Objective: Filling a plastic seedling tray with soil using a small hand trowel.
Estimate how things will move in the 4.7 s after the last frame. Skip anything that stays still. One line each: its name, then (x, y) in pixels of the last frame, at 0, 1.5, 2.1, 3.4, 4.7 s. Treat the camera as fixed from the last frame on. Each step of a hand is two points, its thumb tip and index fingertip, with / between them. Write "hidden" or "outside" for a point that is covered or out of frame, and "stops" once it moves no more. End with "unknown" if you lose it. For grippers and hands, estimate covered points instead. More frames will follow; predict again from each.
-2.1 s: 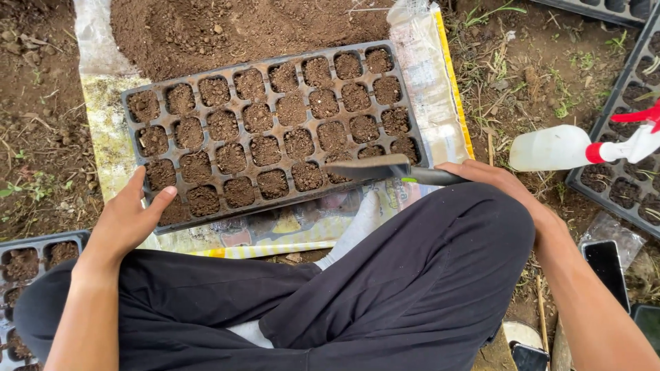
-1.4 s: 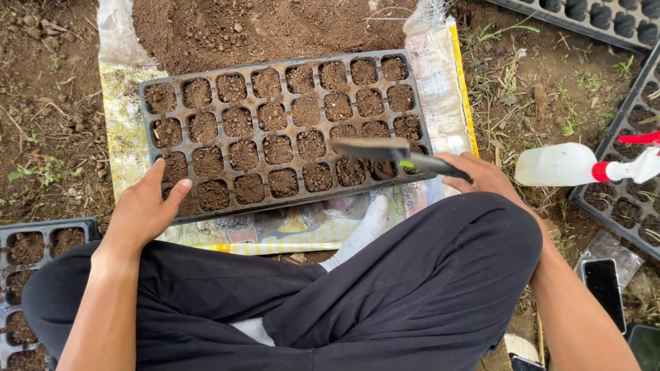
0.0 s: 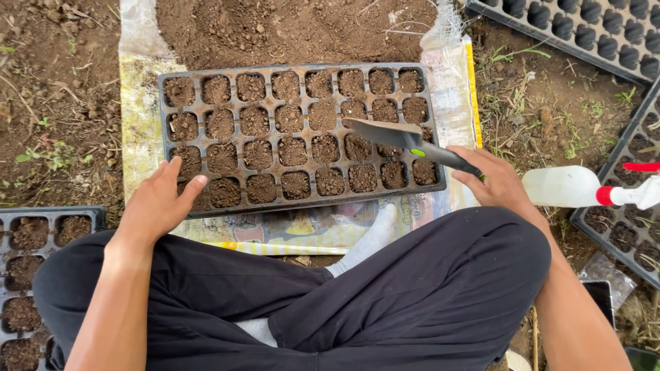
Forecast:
black hand trowel with green dot: (410, 144) (456, 165) (437, 57) (323, 50) (377, 54)
left hand: (199, 180)/(177, 160) (208, 185)/(183, 157) (214, 219)/(185, 135) (212, 222)/(200, 139) (206, 223)/(193, 142)
right hand: (453, 177)/(445, 149) (489, 209)/(488, 179) (470, 105)/(470, 107) (351, 77)/(352, 84) (402, 76)/(404, 87)

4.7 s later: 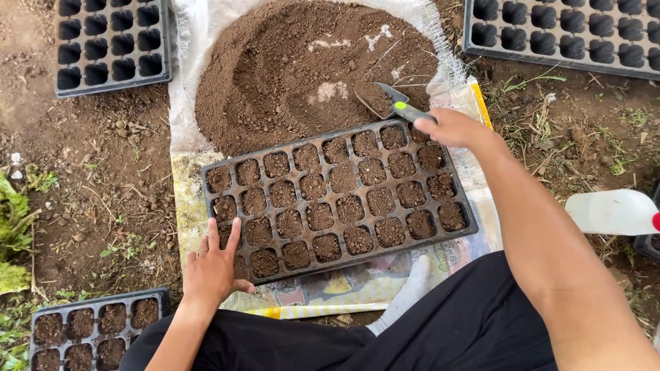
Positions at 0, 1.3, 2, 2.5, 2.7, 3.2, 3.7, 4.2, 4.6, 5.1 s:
black hand trowel with green dot: (395, 102) (373, 127) (379, 122) (390, 127) (383, 129) (409, 120) (413, 119) (412, 124) (369, 143) (343, 143)
right hand: (423, 118)/(430, 126) (414, 129)/(409, 122) (422, 117)/(418, 112) (433, 123)/(426, 119) (425, 123)/(419, 120) (454, 117)/(447, 118) (457, 115)/(453, 115) (457, 126)/(449, 117) (409, 143)/(403, 135) (383, 144)/(381, 135)

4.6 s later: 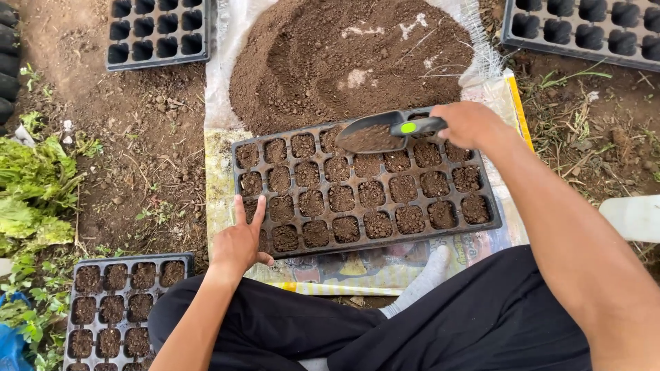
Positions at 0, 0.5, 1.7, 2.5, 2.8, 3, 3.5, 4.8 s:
black hand trowel with green dot: (399, 129) (371, 127) (353, 121) (358, 126) (363, 122) (366, 122) (325, 132) (318, 139)
right hand: (442, 130)/(437, 121) (412, 129)/(411, 120) (400, 121)/(392, 113) (401, 129)/(395, 118) (408, 121)/(401, 112) (408, 128)/(402, 118) (368, 137)/(357, 124) (363, 140)/(350, 126)

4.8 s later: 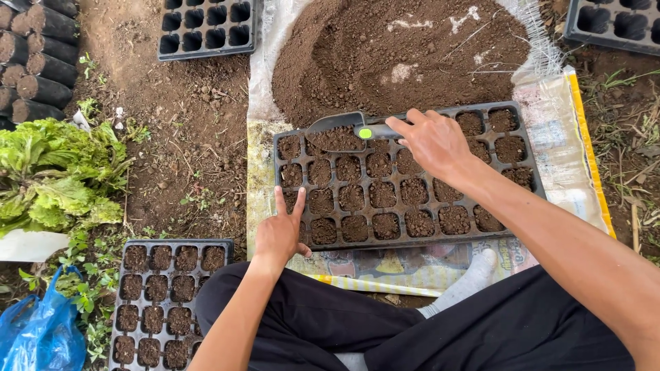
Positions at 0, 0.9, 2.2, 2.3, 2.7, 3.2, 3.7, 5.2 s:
black hand trowel with green dot: (358, 133) (354, 133) (368, 129) (373, 129) (375, 137) (354, 152) (356, 147) (344, 154)
left hand: (309, 254)/(300, 188) (309, 255)/(300, 187) (307, 255)/(298, 188) (307, 254)/(298, 188) (306, 254)/(297, 187) (306, 250)/(290, 184) stops
right hand: (405, 136)/(392, 121) (400, 131)/(386, 121) (412, 135)/(402, 122) (415, 136)/(405, 121) (417, 136)/(407, 120) (397, 146)/(385, 134) (402, 146)/(389, 132) (383, 160)/(383, 148)

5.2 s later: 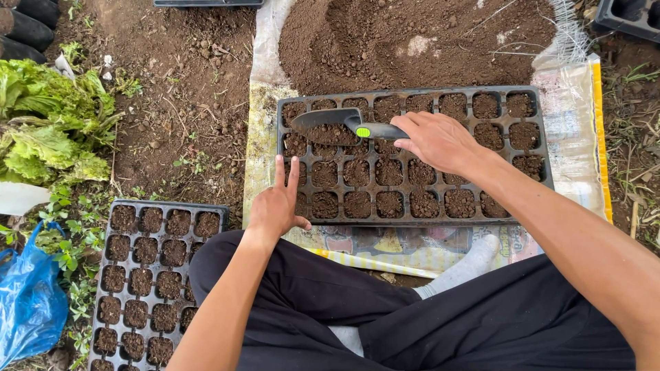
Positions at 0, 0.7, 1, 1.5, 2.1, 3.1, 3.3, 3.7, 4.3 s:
black hand trowel with green dot: (355, 129) (360, 146) (357, 152) (353, 156) (357, 160) (400, 100) (435, 77) (538, 31) (490, 23)
right hand: (396, 138)/(396, 126) (400, 146)/(401, 140) (396, 153)/(397, 143) (393, 159)/(392, 148) (398, 161)/(396, 151) (448, 111)/(445, 101) (488, 97)/(485, 84) (581, 68)/(584, 52) (535, 67)/(530, 37)

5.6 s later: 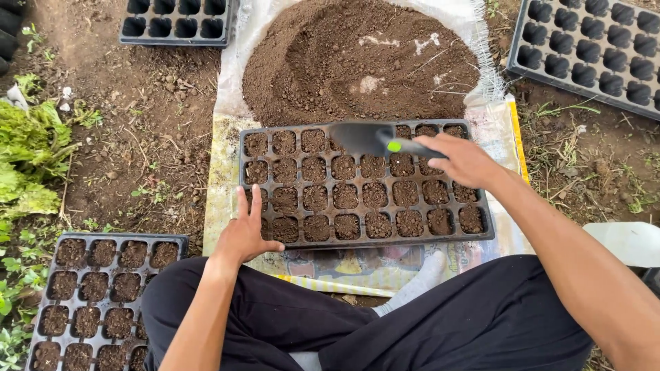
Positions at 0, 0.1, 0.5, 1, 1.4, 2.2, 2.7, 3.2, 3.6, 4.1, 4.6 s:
black hand trowel with green dot: (386, 143) (378, 153) (361, 148) (359, 130) (341, 129) (318, 133) (287, 132) (295, 156) (314, 209) (456, 164) (433, 173)
left hand: (285, 246)/(253, 188) (287, 230)/(248, 188) (282, 217)/(245, 195) (286, 214)/(247, 198) (286, 213)/(245, 200) (279, 212)/(243, 198) (246, 206)/(231, 207) (203, 214)/(222, 212) (192, 222)/(217, 212) (223, 211)/(235, 203) (236, 196)/(230, 200)
right hand: (431, 157)/(419, 138) (426, 159)/(413, 140) (408, 159)/(395, 139) (397, 154)/(386, 134) (380, 152)/(374, 134) (358, 151)/(351, 133) (328, 149)/(322, 131) (338, 165)/(328, 148) (360, 193)/(342, 180) (517, 170)/(513, 161) (461, 187)/(458, 176)

